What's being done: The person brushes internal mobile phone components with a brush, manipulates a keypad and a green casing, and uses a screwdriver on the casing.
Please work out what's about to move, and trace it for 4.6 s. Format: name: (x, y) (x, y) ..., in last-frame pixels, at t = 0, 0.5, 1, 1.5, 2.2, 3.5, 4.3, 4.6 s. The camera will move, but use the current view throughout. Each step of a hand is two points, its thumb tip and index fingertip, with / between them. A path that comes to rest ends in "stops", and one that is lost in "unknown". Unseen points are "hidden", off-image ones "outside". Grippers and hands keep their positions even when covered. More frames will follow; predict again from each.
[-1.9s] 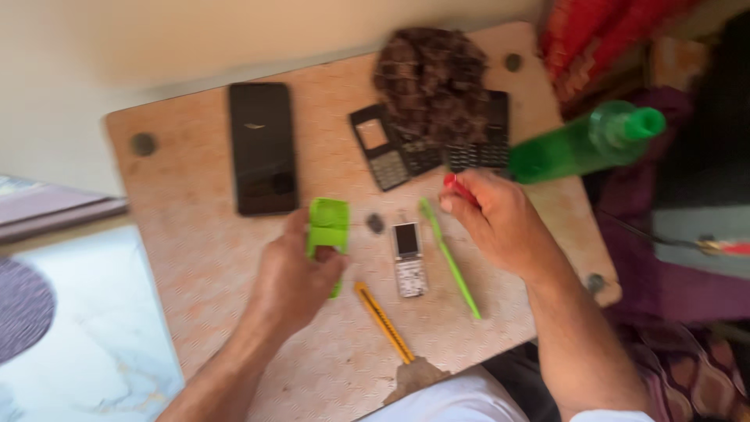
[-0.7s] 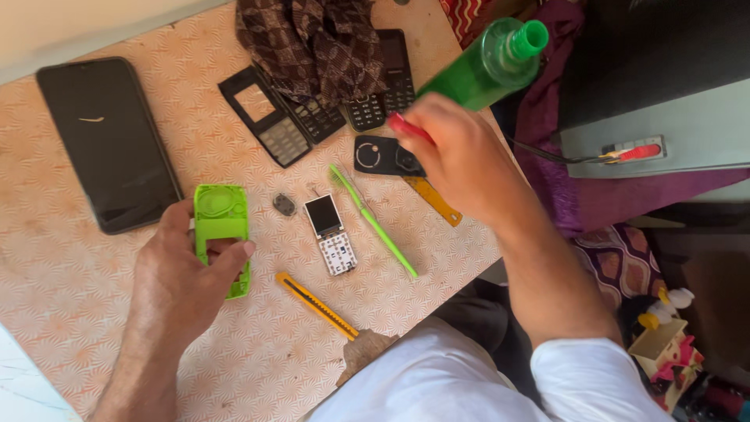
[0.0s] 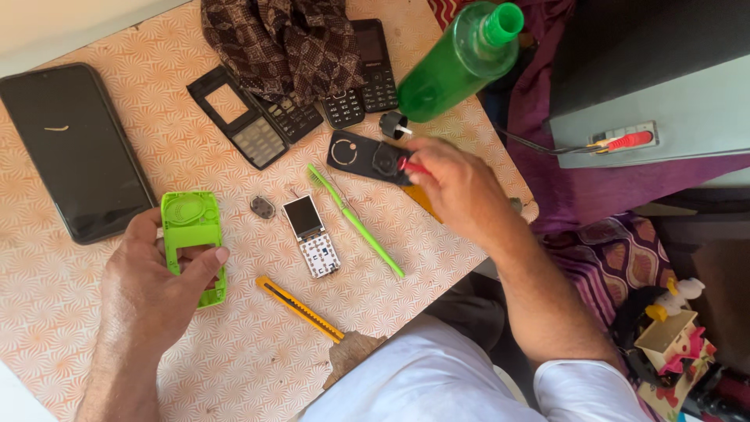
red screwdriver: (416, 169) (408, 179) (379, 209) (382, 164) (379, 201) (482, 241) (337, 251) (406, 213)
green toothbrush: (355, 220) (355, 220) (355, 220) (355, 220) (355, 220) (461, 210) (446, 186) (446, 186)
black phone back cover: (369, 158) (355, 177) (353, 174) (366, 175) (359, 172) stops
left hand: (222, 254)/(180, 223) (220, 258)/(181, 225) (219, 259)/(183, 225) (219, 258)/(183, 223) (221, 262)/(184, 225) (216, 256)/(182, 219) (178, 245)/(179, 217) (195, 240)/(195, 214)
right hand: (412, 175)/(415, 165) (394, 188)/(398, 176) (390, 201)/(385, 197) (375, 176)/(376, 165) (380, 212)/(379, 197) (476, 246)/(472, 218) (348, 255)/(357, 245) (415, 232)/(418, 206)

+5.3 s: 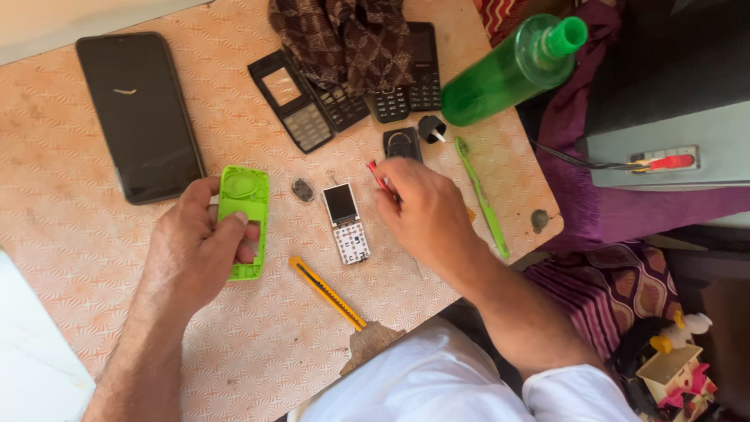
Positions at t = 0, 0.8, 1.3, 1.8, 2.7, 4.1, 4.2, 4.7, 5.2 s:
green phone casing: (241, 223) (242, 221) (240, 225) (247, 224) (275, 235) (277, 239) (278, 235) (274, 235) (270, 221)
yellow utility knife: (328, 293) (328, 293) (328, 293) (314, 294) (438, 179) stops
left hand: (237, 215)/(235, 191) (230, 220)/(227, 187) (229, 219)/(228, 191) (236, 222)/(234, 191) (277, 233)/(249, 239) (276, 236)/(247, 252) (277, 231)/(246, 245) (272, 229)/(241, 247) (301, 236)/(233, 222)
right hand: (377, 192)/(382, 178) (328, 216)/(348, 189) (297, 199)/(299, 178) (324, 304)/(306, 278) (436, 185)/(439, 167) (372, 264)/(355, 218) (380, 260)/(368, 209) (369, 252)/(358, 198) (284, 160)/(297, 137)

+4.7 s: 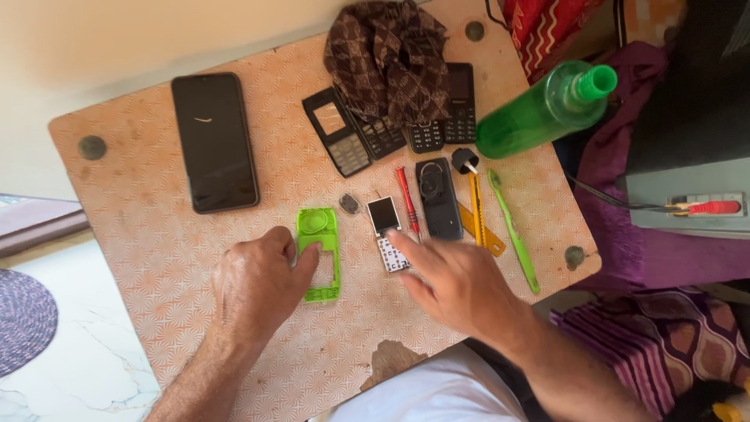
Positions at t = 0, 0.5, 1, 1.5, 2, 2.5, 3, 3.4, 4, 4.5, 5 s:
green phone casing: (318, 254) (316, 241) (315, 235) (324, 234) (315, 220) stops
green toothbrush: (513, 231) (513, 231) (513, 231) (513, 231) (513, 231) (523, 219) (510, 224) (496, 228) (380, 235) (366, 235) (371, 231)
black phone front housing with keypad: (337, 132) (337, 132) (339, 136) (347, 147) (332, 241) (305, 238) (331, 261) (332, 269) (332, 266) (345, 265) (346, 267)
left hand: (317, 248)/(288, 262) (342, 258)/(283, 239) (331, 237)/(285, 216) (322, 230)/(298, 213) (342, 256)/(338, 207) (312, 247)/(332, 214) (332, 270)/(361, 242) (333, 278)/(360, 232) (334, 276)/(352, 240) (343, 273)/(363, 253) (345, 272)/(366, 246)
right hand: (402, 278)/(396, 227) (333, 188)/(346, 168) (339, 188)/(360, 174) (349, 186)/(367, 168) (341, 291)/(360, 248) (509, 235)/(519, 217) (511, 234)/(520, 212) (495, 239)/(501, 224) (411, 248)/(394, 230) (402, 243)/(378, 230) (403, 240)/(384, 227)

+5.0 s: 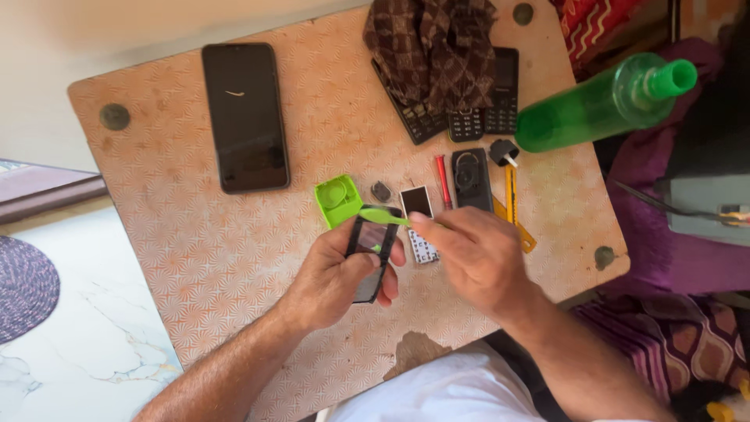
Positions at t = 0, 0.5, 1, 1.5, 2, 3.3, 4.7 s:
green toothbrush: (410, 223) (466, 201) (421, 223) (448, 218) (465, 213) (470, 206) (398, 216)
black phone front housing with keypad: (369, 254) (363, 258) (367, 254) (369, 219) (386, 251) (345, 268) (350, 250)
left hand: (368, 259)/(391, 234) (364, 270)/(390, 238) (367, 264)/(389, 245) (367, 237)/(379, 209) (412, 276)/(380, 213) (310, 239)/(404, 245) (329, 217)/(386, 222)
right hand: (435, 230)/(419, 216) (475, 215)/(471, 193) (435, 234)/(417, 217) (417, 237)/(409, 206) (421, 240)/(417, 229) (423, 232)/(414, 210) (429, 229)/(407, 210)

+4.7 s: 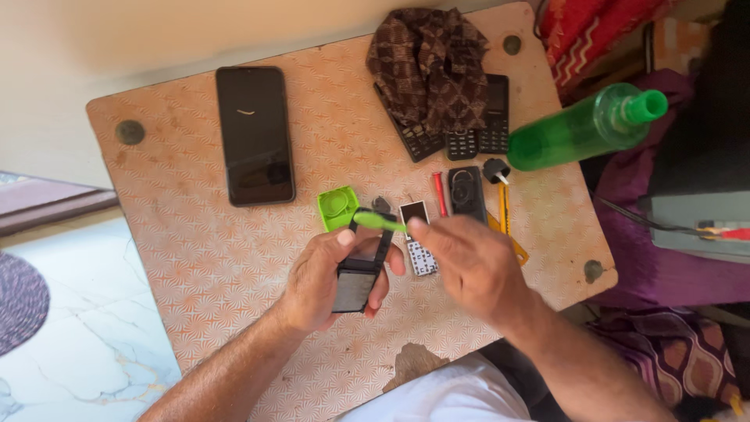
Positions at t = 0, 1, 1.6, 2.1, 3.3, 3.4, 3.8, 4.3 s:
green toothbrush: (408, 230) (416, 230) (418, 229) (413, 231) (416, 230) (418, 230) (419, 228) (426, 231)

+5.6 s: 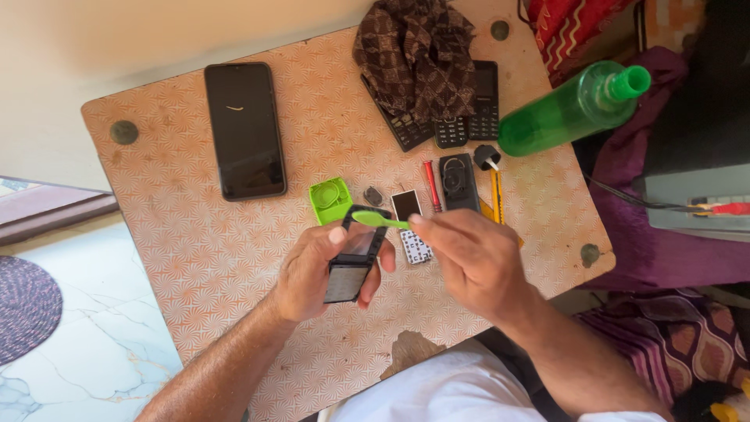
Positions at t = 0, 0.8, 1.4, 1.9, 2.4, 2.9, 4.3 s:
green toothbrush: (407, 225) (392, 227) (388, 220) (421, 220) (409, 239) (405, 248) (383, 252)
left hand: (334, 226)/(387, 225) (318, 211)/(392, 229) (298, 215)/(389, 236) (318, 213)/(390, 236) (323, 211)/(383, 226) (321, 210)/(387, 228) (299, 208)/(378, 197)
right hand: (431, 237)/(419, 221) (427, 232)/(409, 216) (414, 239)/(397, 226) (448, 229)/(427, 217) (440, 237)/(417, 231) (439, 245)/(416, 236) (419, 255)/(397, 242)

